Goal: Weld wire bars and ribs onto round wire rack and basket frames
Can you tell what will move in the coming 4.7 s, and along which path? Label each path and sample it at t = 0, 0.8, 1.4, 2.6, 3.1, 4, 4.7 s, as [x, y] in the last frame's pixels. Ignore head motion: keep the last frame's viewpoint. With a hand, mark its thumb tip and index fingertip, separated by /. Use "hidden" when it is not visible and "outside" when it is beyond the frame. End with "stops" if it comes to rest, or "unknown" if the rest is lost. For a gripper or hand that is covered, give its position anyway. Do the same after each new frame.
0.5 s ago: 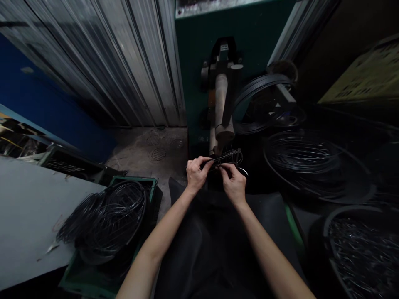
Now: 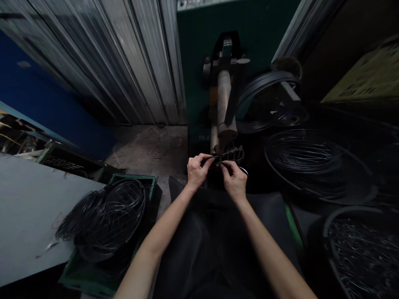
round wire basket frame: [226, 156] [227, 159] [218, 163] [223, 189] [223, 187] [233, 185] [227, 175]
short bent wire rib: hidden hidden hidden hidden hidden [239, 188] [225, 177]
left hand: [212, 159]/[212, 159] [211, 159]/[210, 157] [195, 164]/[194, 168] [207, 184]/[206, 184] [209, 183]/[208, 186] [218, 179]/[218, 180] [217, 173]/[217, 174]
right hand: [223, 165]/[220, 164] [224, 167]/[221, 165] [361, 253]/[379, 271] unknown

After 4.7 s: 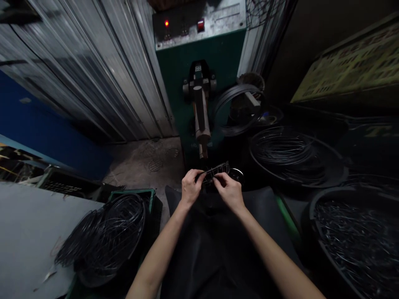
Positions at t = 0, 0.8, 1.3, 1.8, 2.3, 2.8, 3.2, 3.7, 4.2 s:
round wire basket frame: [214, 174] [211, 165] [211, 160] stops
short bent wire rib: [213, 176] [210, 169] [209, 166] stops
left hand: [205, 173]/[205, 175] [201, 166]/[201, 167] [201, 163]/[201, 164] stops
right hand: [215, 179]/[214, 179] [211, 171]/[209, 171] [211, 168]/[209, 168] stops

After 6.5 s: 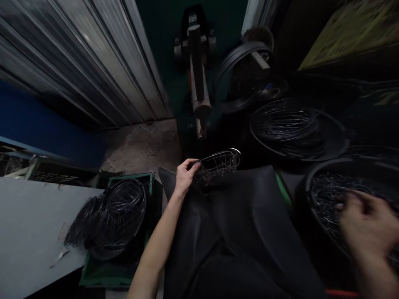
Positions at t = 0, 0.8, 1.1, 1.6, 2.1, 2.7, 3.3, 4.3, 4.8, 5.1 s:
round wire basket frame: [215, 165] [215, 152] [215, 150] [209, 145] [206, 142] [206, 140] [208, 139] [216, 157] stops
short bent wire rib: [342, 190] [246, 165] [218, 149] [209, 149] [206, 147] [206, 144] [205, 142] hidden hidden hidden
left hand: [200, 163]/[200, 163] [203, 149]/[202, 148] [206, 151]/[204, 150] [200, 149]/[199, 148] [200, 146]/[198, 146] [198, 143]/[198, 143] [197, 141]/[196, 140] [195, 161]/[192, 165] [192, 158]/[195, 165] [197, 163]/[195, 166]
right hand: [344, 195]/[336, 186] [250, 170]/[250, 168] [219, 151]/[219, 153] [210, 152]/[210, 153] [208, 149]/[207, 149] [207, 146]/[206, 147] [207, 144]/[205, 144] [337, 176]/[349, 184] unknown

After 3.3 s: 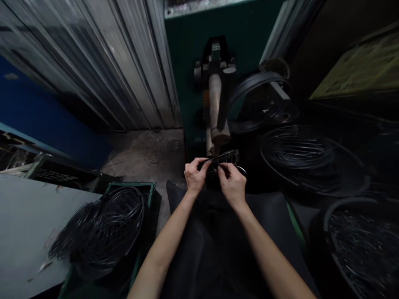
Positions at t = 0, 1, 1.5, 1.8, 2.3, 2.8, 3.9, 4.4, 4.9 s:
round wire basket frame: [221, 160] [228, 180] [232, 183] [232, 185] [233, 203] [232, 208] hidden hidden [175, 185]
short bent wire rib: hidden hidden hidden hidden [357, 245] [331, 239] hidden hidden hidden
left hand: [209, 160]/[208, 160] [204, 182]/[201, 186] [203, 180]/[205, 186] [209, 187]/[205, 189] [237, 237]/[245, 239] [241, 253]/[248, 259] unknown
right hand: [220, 166]/[218, 166] [366, 222]/[383, 236] unknown

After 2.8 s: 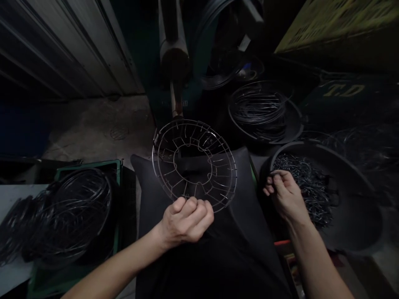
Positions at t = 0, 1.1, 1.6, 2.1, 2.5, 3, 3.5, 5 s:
round wire basket frame: [195, 166] hidden hidden [126, 154] [187, 150] [192, 139] [189, 133] [178, 117]
short bent wire rib: [272, 174] hidden hidden hidden [247, 167] [194, 140] [187, 135] [178, 121]
right hand: [273, 175]/[273, 175] outside unknown

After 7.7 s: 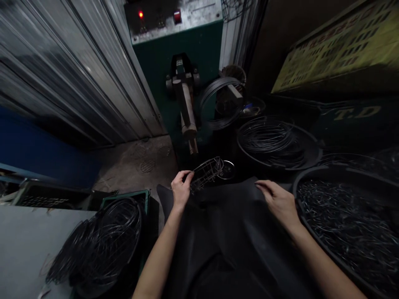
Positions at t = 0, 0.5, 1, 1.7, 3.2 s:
round wire basket frame: [204, 174] [206, 175] [205, 171] [196, 162] [195, 156]
short bent wire rib: [254, 184] [244, 188] [205, 174] [198, 164] [197, 159]
left hand: [192, 173]/[193, 173] [194, 171]/[194, 172] [197, 173]/[196, 173] [190, 165]/[188, 166] [189, 159]/[188, 160]
right hand: [258, 186]/[255, 185] [248, 190]/[246, 189] [206, 176]/[206, 177] [199, 168]/[199, 167] [198, 161]/[197, 161]

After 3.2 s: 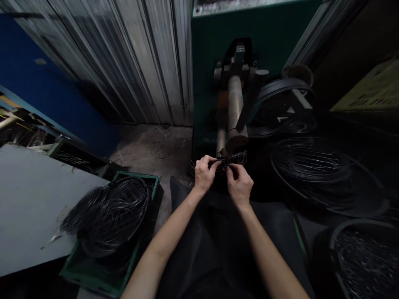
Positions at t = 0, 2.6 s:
round wire basket frame: [226, 161] [216, 171]
left hand: [218, 162]/[216, 162] [198, 165]/[194, 167]

